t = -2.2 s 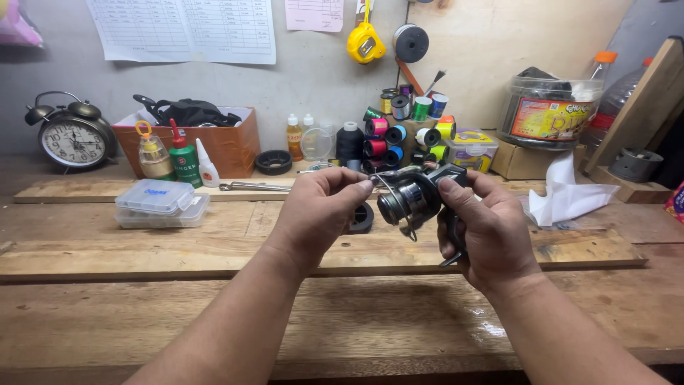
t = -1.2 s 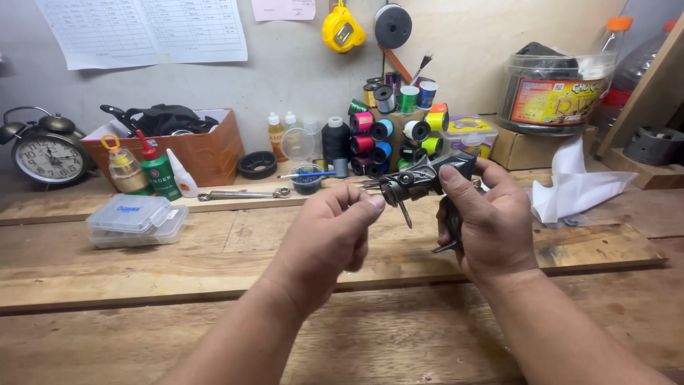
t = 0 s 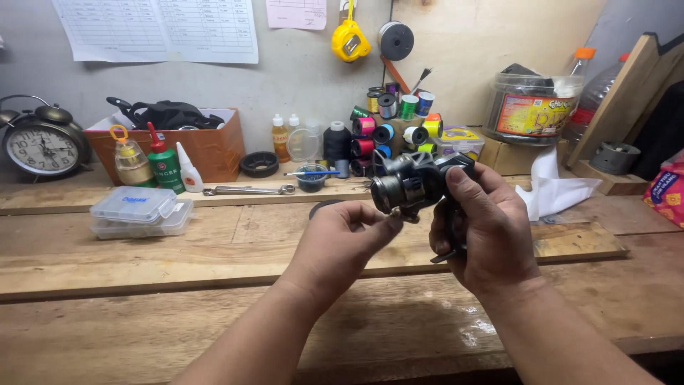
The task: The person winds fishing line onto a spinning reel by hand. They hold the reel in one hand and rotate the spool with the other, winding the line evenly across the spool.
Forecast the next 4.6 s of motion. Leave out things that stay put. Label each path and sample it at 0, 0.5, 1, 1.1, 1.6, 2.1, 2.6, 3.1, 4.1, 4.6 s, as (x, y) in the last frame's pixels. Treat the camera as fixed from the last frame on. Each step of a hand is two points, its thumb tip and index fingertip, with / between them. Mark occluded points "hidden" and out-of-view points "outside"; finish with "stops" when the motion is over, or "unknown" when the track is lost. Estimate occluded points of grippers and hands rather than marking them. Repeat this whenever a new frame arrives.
black and silver spinning reel: (419, 185) (416, 204) (403, 208) (401, 213) (389, 184) (385, 184) (387, 199) (397, 189) (389, 201) (396, 191)
left hand: (402, 220)/(388, 237) (380, 216)/(382, 225) (354, 206)/(359, 203) (351, 200)/(357, 195) (370, 229)/(364, 222) (353, 195)/(360, 201) (338, 188)/(345, 180) (367, 219)/(365, 220) (343, 205)/(343, 201) (356, 217)/(364, 206)
right hand: (455, 172)/(446, 174) (437, 190)/(436, 188) (434, 194)/(427, 194) (428, 194)/(426, 190) (422, 169)/(418, 173) (406, 173)/(407, 170) (414, 183)/(410, 180) (427, 181)/(418, 181) (417, 186)/(408, 182) (415, 187)/(417, 182)

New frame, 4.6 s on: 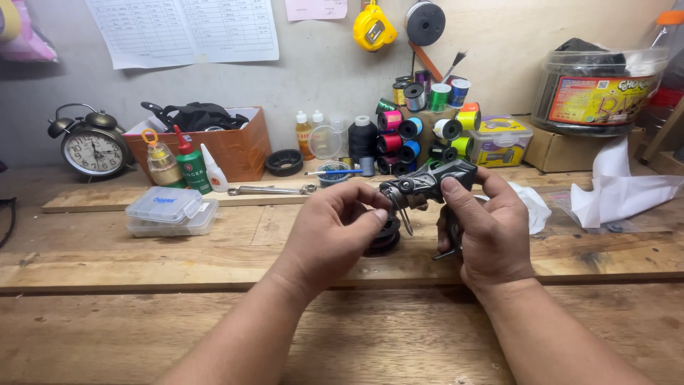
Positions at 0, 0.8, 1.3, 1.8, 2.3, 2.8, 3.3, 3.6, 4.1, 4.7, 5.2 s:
black and silver spinning reel: (427, 185) (431, 180) (416, 197) (433, 189) (421, 192) (434, 190) (431, 186) (429, 195) (429, 186) (420, 198) (430, 188)
left hand: (382, 213)/(391, 201) (413, 217)/(405, 252) (363, 197)/(370, 194) (410, 223)/(400, 225) (382, 199)/(379, 190) (386, 206)/(385, 202) (410, 223)/(410, 220) (377, 198)/(377, 197) (404, 213)/(406, 224) (375, 184)/(379, 182) (399, 203)/(400, 200)
right hand: (449, 180)/(451, 175) (465, 172)/(454, 178) (443, 185)/(436, 181) (464, 176)/(457, 178) (443, 187)/(444, 181) (465, 178)/(457, 184) (461, 173)/(457, 175) (462, 180)/(449, 185) (459, 176)/(457, 172) (445, 184)/(448, 174) (465, 175)/(458, 179)

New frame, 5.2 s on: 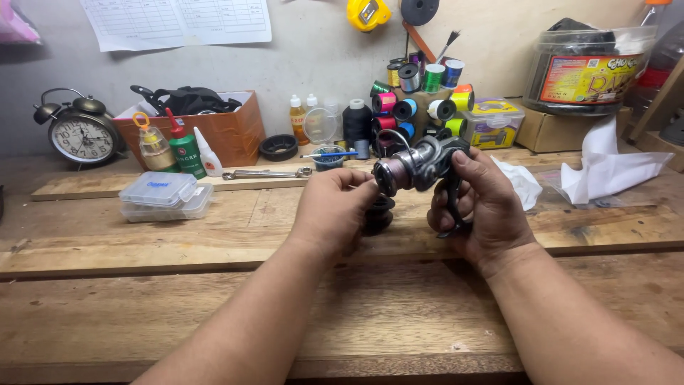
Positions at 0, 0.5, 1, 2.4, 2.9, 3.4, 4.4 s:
left hand: (390, 181)/(392, 179) (409, 193)/(410, 190) (384, 187)/(385, 184) (374, 162)/(377, 161) (416, 204)/(412, 201) (392, 179)/(396, 180) (412, 193)/(414, 193)
right hand: (456, 151)/(449, 156) (443, 158)/(444, 155) (462, 152)/(451, 156) (462, 156)/(453, 155) (467, 150)/(463, 149) (447, 160)/(448, 154) (454, 156)/(453, 151)

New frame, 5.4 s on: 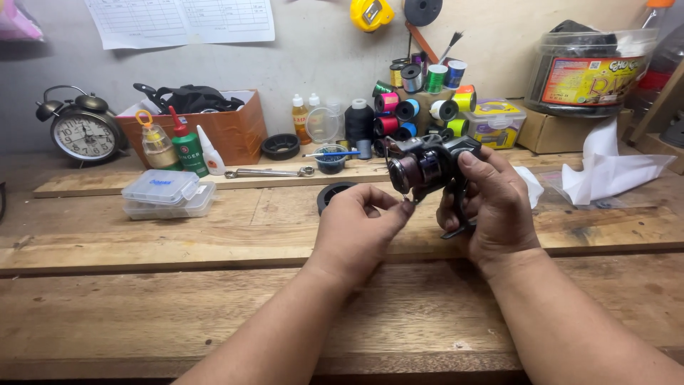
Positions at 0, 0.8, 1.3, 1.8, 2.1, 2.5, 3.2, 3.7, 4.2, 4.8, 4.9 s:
black and silver spinning reel: (432, 167) (430, 165) (430, 166) (421, 175) (420, 177) (428, 169) (425, 170) (419, 176) (416, 184) (428, 171) (432, 168)
black plastic fishing line spool: (339, 199) hidden hidden hidden hidden (349, 192) (357, 180) hidden hidden hidden (366, 197)
left hand: (409, 211)/(401, 210) (388, 197)/(388, 195) (411, 188)/(408, 204) (374, 190)/(379, 183) (375, 177)/(386, 168) (413, 204)/(410, 202) (399, 199)/(392, 193) (384, 186)/(387, 177) (367, 179)/(374, 171) (405, 198)/(400, 209) (415, 201)/(404, 216)
right hand: (464, 155)/(458, 151) (463, 158)/(456, 155) (454, 154)/(454, 150) (452, 162)/(445, 160) (443, 165)/(442, 158) (453, 156)/(453, 151) (460, 154)/(450, 153) (451, 160)/(443, 155) (439, 164)/(439, 155) (454, 159)/(457, 156) (461, 152)/(462, 149)

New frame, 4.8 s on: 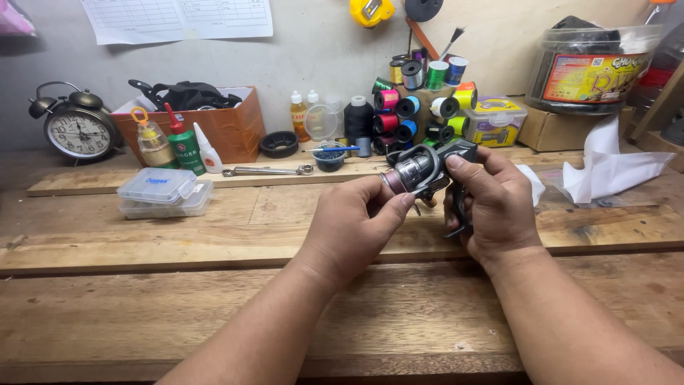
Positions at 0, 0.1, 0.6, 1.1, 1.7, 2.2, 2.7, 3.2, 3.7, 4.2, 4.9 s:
black and silver spinning reel: (426, 170) (430, 168) (416, 183) (432, 166) (427, 170) (423, 175) (428, 170) (417, 183) (430, 175) (418, 186) (406, 191)
left hand: (403, 198)/(398, 209) (413, 202)/(402, 216) (372, 175)/(375, 167) (414, 207)/(401, 206) (402, 186)/(405, 184) (377, 172)/(379, 170) (409, 217)/(405, 216) (370, 179)/(378, 170) (395, 203)/(392, 202) (367, 184)/(370, 184) (355, 187)/(362, 187)
right hand: (453, 159)/(455, 155) (459, 151)/(460, 149) (445, 163)/(443, 157) (466, 151)/(463, 151) (451, 158)/(452, 154) (454, 159)/(449, 158) (453, 156)/(452, 155) (440, 167)/(438, 163) (461, 162)/(452, 165) (434, 176)/(437, 166) (415, 191)/(424, 179)

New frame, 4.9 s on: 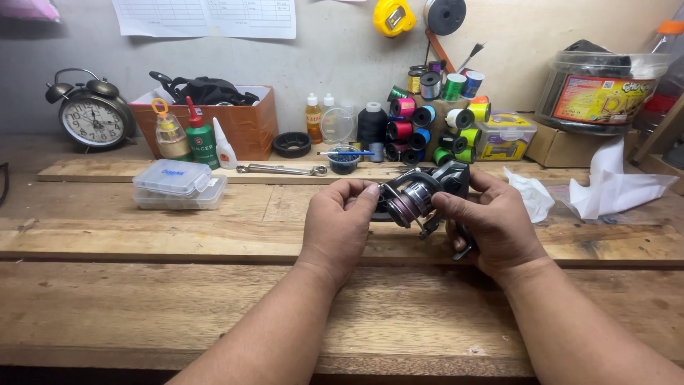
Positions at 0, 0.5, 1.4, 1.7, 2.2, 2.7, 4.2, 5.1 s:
black and silver spinning reel: (425, 195) (420, 194) (414, 196) (417, 196) (428, 196) (434, 190) (447, 173) (455, 171)
left hand: (375, 188)/(381, 188) (369, 186)/(375, 186) (360, 181)/(362, 184) (362, 183)/(365, 187) (371, 189)/(379, 193) (372, 192)/(382, 191) (378, 197)/(388, 193) (336, 159)/(335, 146)
right hand: (434, 194)/(442, 184) (432, 196)/(436, 179) (404, 208)/(422, 196) (404, 210)/(424, 203) (427, 193)/(440, 199) (449, 186)/(449, 191) (449, 209)/(457, 181) (451, 207)/(462, 180)

